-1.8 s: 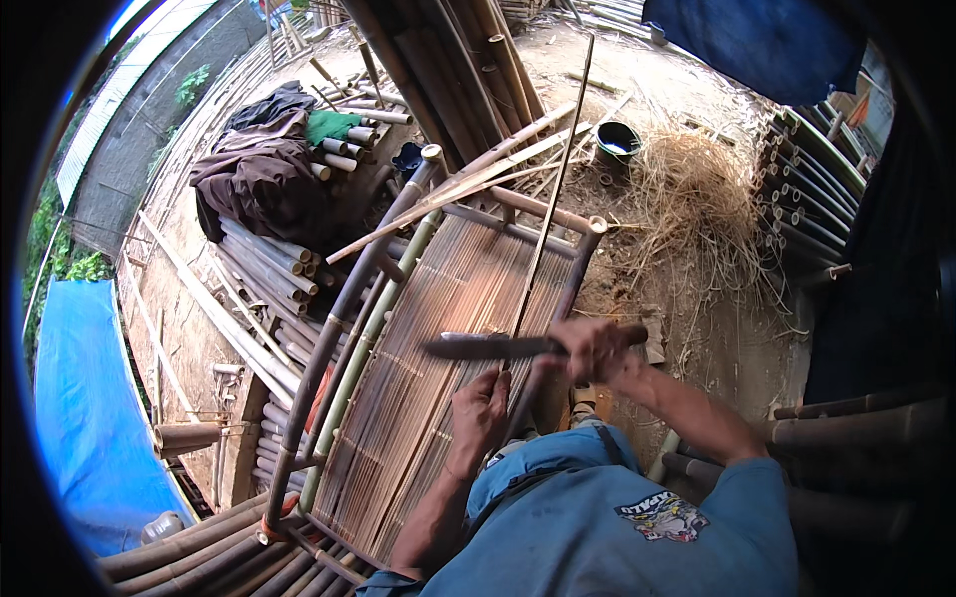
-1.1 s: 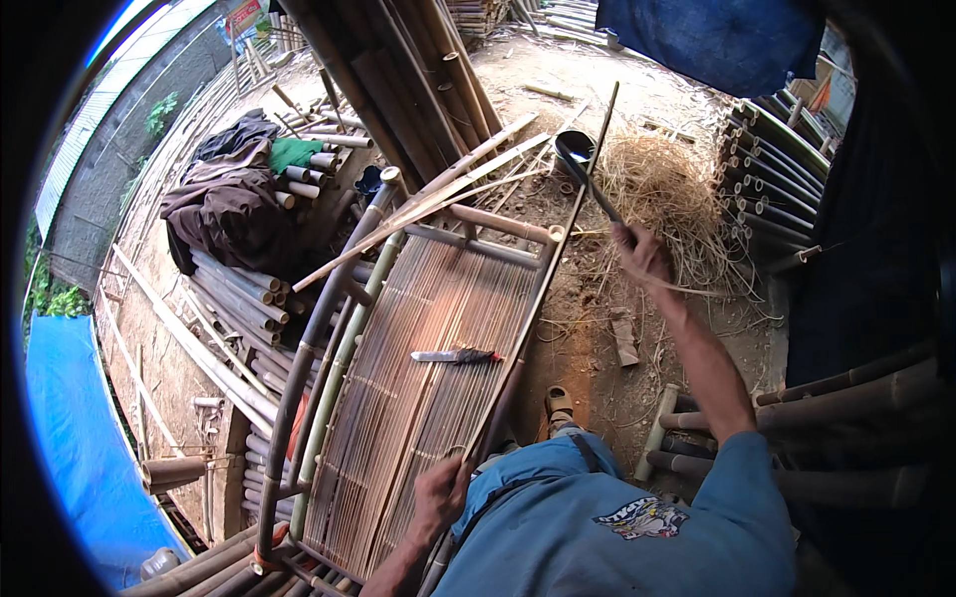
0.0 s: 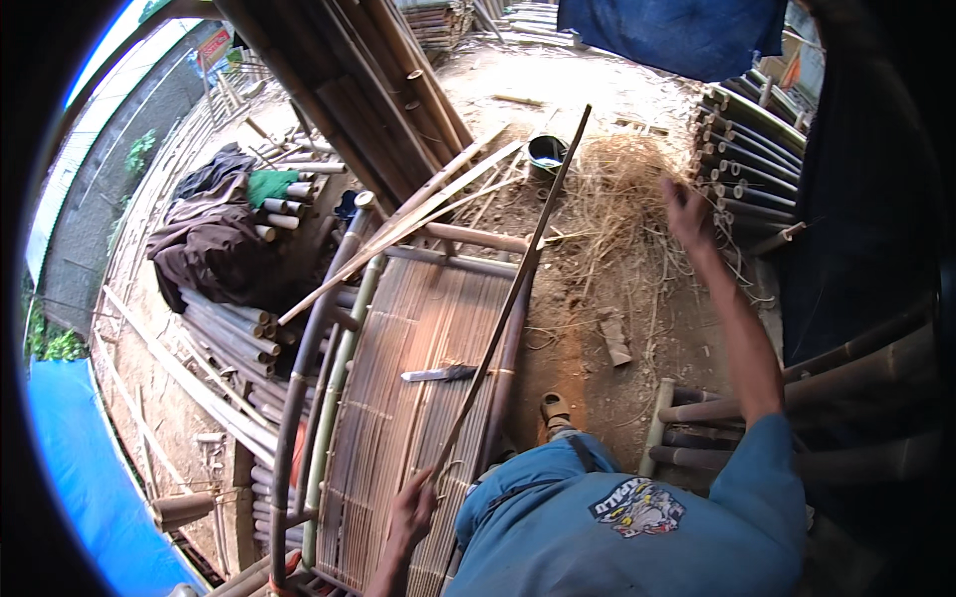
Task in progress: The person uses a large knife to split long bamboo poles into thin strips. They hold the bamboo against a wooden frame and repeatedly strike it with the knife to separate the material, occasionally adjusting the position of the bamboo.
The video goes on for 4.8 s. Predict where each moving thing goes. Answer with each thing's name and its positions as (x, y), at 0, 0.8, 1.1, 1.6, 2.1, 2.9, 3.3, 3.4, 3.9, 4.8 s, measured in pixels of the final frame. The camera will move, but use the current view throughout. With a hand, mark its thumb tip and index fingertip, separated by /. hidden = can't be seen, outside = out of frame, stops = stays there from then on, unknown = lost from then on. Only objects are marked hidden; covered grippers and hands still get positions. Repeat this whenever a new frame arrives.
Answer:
large dark-bladed machete: (668, 182) (487, 363) (504, 332) (603, 208) (662, 167) (548, 274) (599, 220) (626, 199) (652, 190) (540, 300)
long thin bamboo strip: (506, 310) (484, 302) (491, 305) (524, 314) (544, 322) (532, 291) (559, 305) (577, 307) (557, 319) (543, 286)
left hand: (431, 484)/(435, 475) (468, 397)/(478, 382) (468, 409)/(477, 395) (429, 508)/(442, 494) (423, 527)/(433, 518) (502, 378)/(507, 374) (499, 438)/(501, 433) (483, 480)/(485, 467) (426, 507)/(429, 504) (511, 381)/(521, 371)
right hand: (665, 185)/(666, 210) (503, 374)/(522, 356) (523, 327)/(540, 322) (626, 224)/(640, 234) (671, 199)/(675, 209) (551, 292)/(575, 295) (614, 248)/(626, 252) (639, 226)/(655, 238) (665, 216)/(673, 224) (548, 324)/(576, 308)

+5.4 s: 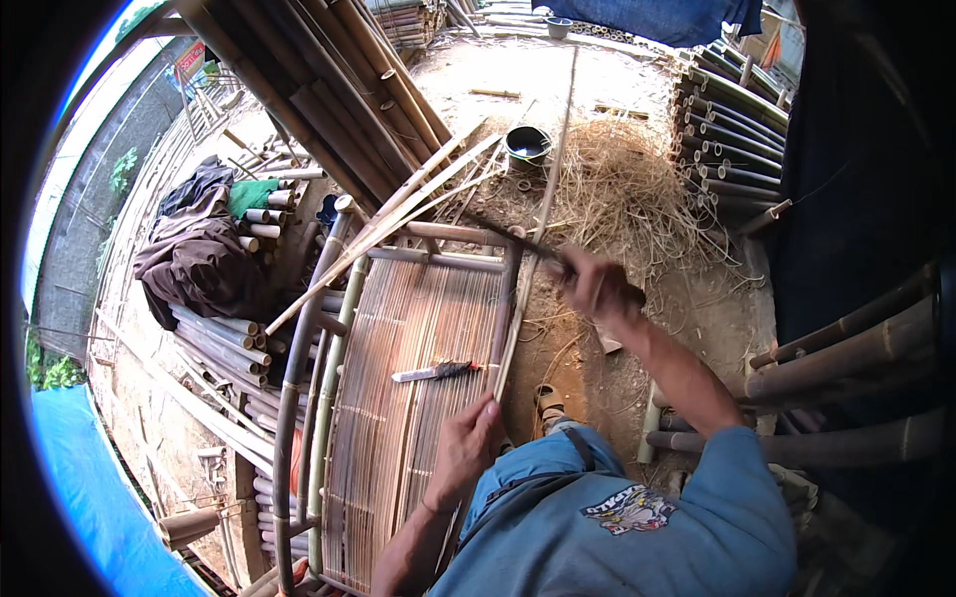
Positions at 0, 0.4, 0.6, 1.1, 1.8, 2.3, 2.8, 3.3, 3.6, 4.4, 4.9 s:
large dark-bladed machete: (541, 251) (532, 268) (601, 179) (642, 154) (697, 124) (564, 287) (560, 213) (483, 277) (457, 359) (540, 240) (459, 341)
long thin bamboo strip: (523, 298) (524, 286) (553, 291) (557, 310) (597, 286) (326, 327) (539, 259) (451, 303) (437, 312) (435, 348) (429, 329)
left hand: (496, 409)/(508, 404) (483, 433)/(493, 422) (478, 476)/(485, 459) (443, 523)/(447, 537) (523, 526)/(528, 514) (494, 320)/(487, 319) (543, 371)/(515, 351) (448, 366)/(459, 359) (433, 377)/(442, 377) (428, 425)/(440, 429) (427, 402)/(431, 391)
right hand: (555, 273)/(574, 276) (555, 285)/(575, 279) (609, 212)/(626, 227) (649, 175)/(664, 184) (681, 111)/(687, 137) (571, 302)/(573, 311) (540, 230)/(542, 244) (493, 300)/(520, 286) (463, 378)/(492, 352) (547, 272)/(568, 285) (462, 370)/(494, 351)

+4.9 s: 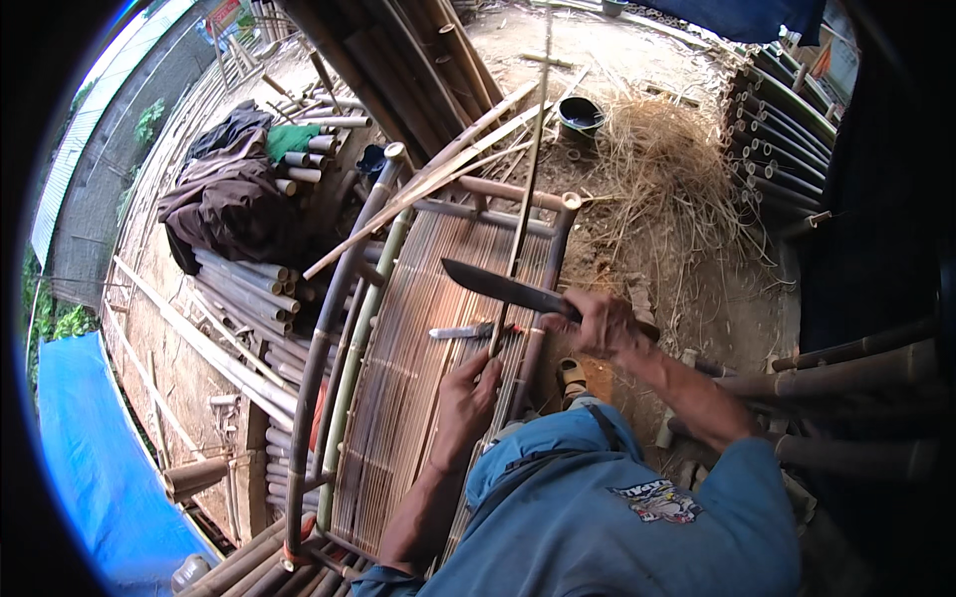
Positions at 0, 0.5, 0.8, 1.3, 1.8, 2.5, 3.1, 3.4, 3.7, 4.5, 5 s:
large dark-bladed machete: (538, 300) (563, 259) (590, 220) (638, 189) (606, 228) (534, 308) (656, 169) (717, 169) (600, 248) (639, 175) (550, 303)
long thin bamboo strip: (508, 284) (536, 281) (553, 280) (578, 274) (525, 276) (524, 290) (561, 266) (570, 282) (526, 269) (563, 280) (543, 278)
left hand: (499, 361)/(501, 350) (501, 394)/(504, 377) (499, 418)/(504, 405) (460, 476)/(461, 472) (492, 384)/(499, 366) (507, 366)/(513, 343) (459, 480)/(469, 459) (460, 479)/(469, 456) (485, 396)/(508, 378) (462, 489)/(487, 475) (500, 406)/(507, 430)
right hand: (541, 330)/(569, 314) (566, 293)/(584, 288) (591, 256)/(610, 260) (648, 211)/(655, 216) (618, 252)/(629, 261) (540, 339)/(561, 322) (666, 200)/(677, 213) (703, 164)/(709, 200) (610, 275)/(617, 274) (648, 204)/(657, 222) (561, 324)/(592, 306)

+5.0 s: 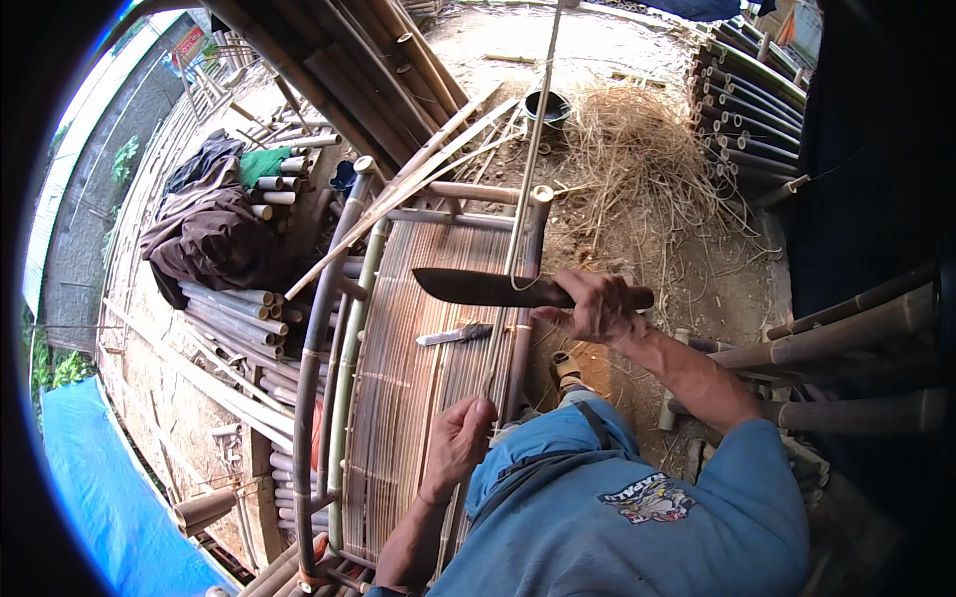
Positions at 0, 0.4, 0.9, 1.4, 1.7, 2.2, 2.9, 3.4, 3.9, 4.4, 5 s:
large dark-bladed machete: (523, 293) (619, 163) (616, 161) (623, 189) (621, 210) (629, 213) (621, 234) (639, 219) (581, 227) (566, 225) (507, 365)
long thin bamboo strip: (512, 269) (553, 279) (549, 249) (564, 263) (550, 282) (513, 289) (544, 302) (565, 274) (559, 273) (523, 285) (492, 290)
left hand: (483, 401)/(494, 425) (465, 494)/(469, 513) (458, 490)/(459, 503) (463, 491)/(465, 507) (437, 498)/(442, 511) (379, 469)/(376, 492) (399, 477)/(396, 500) (468, 449)/(470, 446) (525, 378)/(531, 379) (512, 368)/(515, 377) (486, 365)/(490, 377)
right hand: (535, 312)/(567, 291) (625, 189)/(642, 202) (625, 183)/(635, 198) (621, 193)/(628, 218) (638, 232)/(625, 239) (637, 221)/(630, 236) (635, 241)/(635, 261) (629, 232)/(617, 232) (559, 233)/(562, 243) (550, 241)/(559, 249) (525, 384)/(524, 343)

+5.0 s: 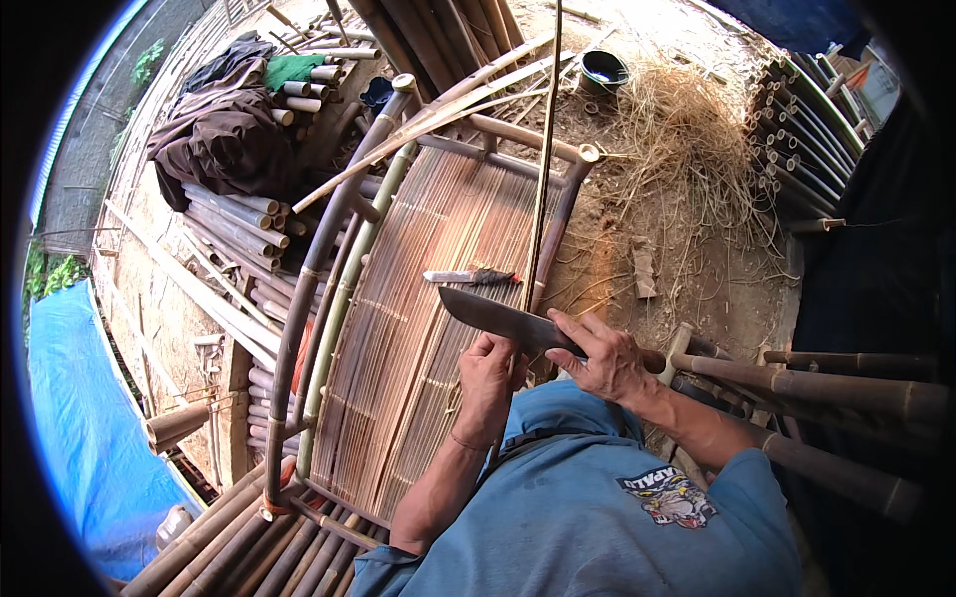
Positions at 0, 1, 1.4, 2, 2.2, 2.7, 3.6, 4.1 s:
large dark-bladed machete: (535, 331) (692, 194) (570, 301) (566, 310) (555, 308) (664, 168) (587, 235) (589, 242)
long thin bamboo strip: (535, 246) (549, 230) (552, 237) (573, 234) (565, 237) (615, 243) (556, 222) (558, 245)
left hand: (511, 327)/(512, 341) (530, 338)/(528, 338) (538, 326)/(530, 330) (549, 337)/(544, 341) (543, 330)/(538, 334) (546, 382)/(538, 384) (540, 304)/(539, 297) (540, 325)/(539, 321)
right hand: (551, 358)/(557, 311) (680, 185)/(673, 171) (584, 331)/(595, 281) (581, 329)/(591, 284) (571, 335)/(580, 287) (663, 191)/(666, 187) (600, 239)/(620, 235) (591, 264)/(610, 262)

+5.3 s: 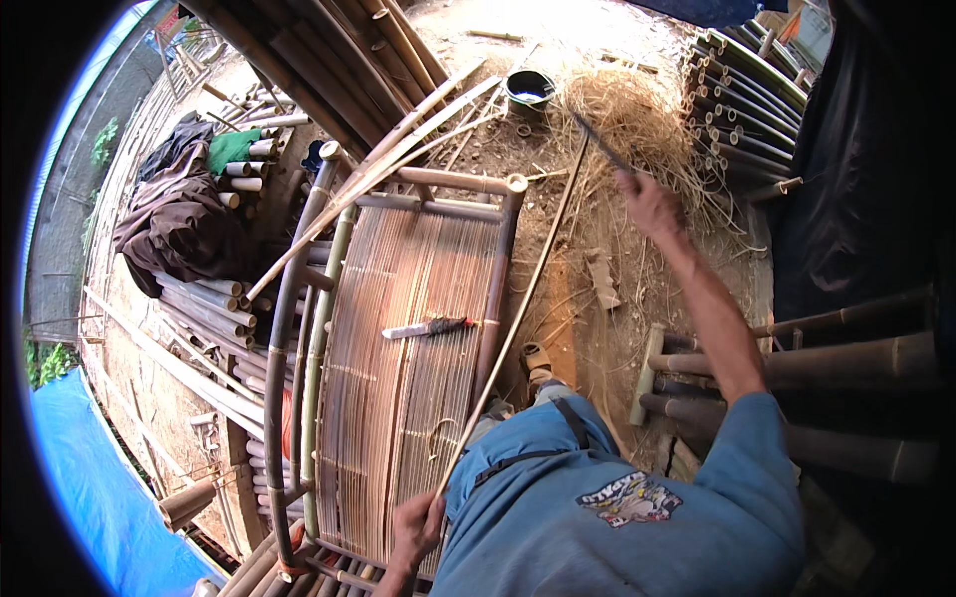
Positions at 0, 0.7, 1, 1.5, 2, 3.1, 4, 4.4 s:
large dark-bladed machete: (615, 161) (522, 269) (518, 285) (592, 175) (687, 126) (615, 172) (548, 286) (575, 248)
long thin bamboo strip: (508, 343) (498, 285) (508, 276) (530, 308) (501, 317) (540, 318) (532, 271) (556, 289)
left hand: (441, 502)/(443, 490) (485, 348)/(492, 332) (494, 361)/(500, 344) (493, 420)/(498, 399) (439, 491)/(453, 477) (473, 485)/(495, 469) (513, 363)/(526, 362) (547, 378)/(544, 361)
right hand: (624, 176)/(637, 197) (523, 309)/(544, 300) (525, 308)/(547, 304) (597, 196)/(609, 215) (687, 136)/(692, 164) (618, 190)/(629, 201) (552, 308)/(576, 290) (582, 261)/(597, 257)

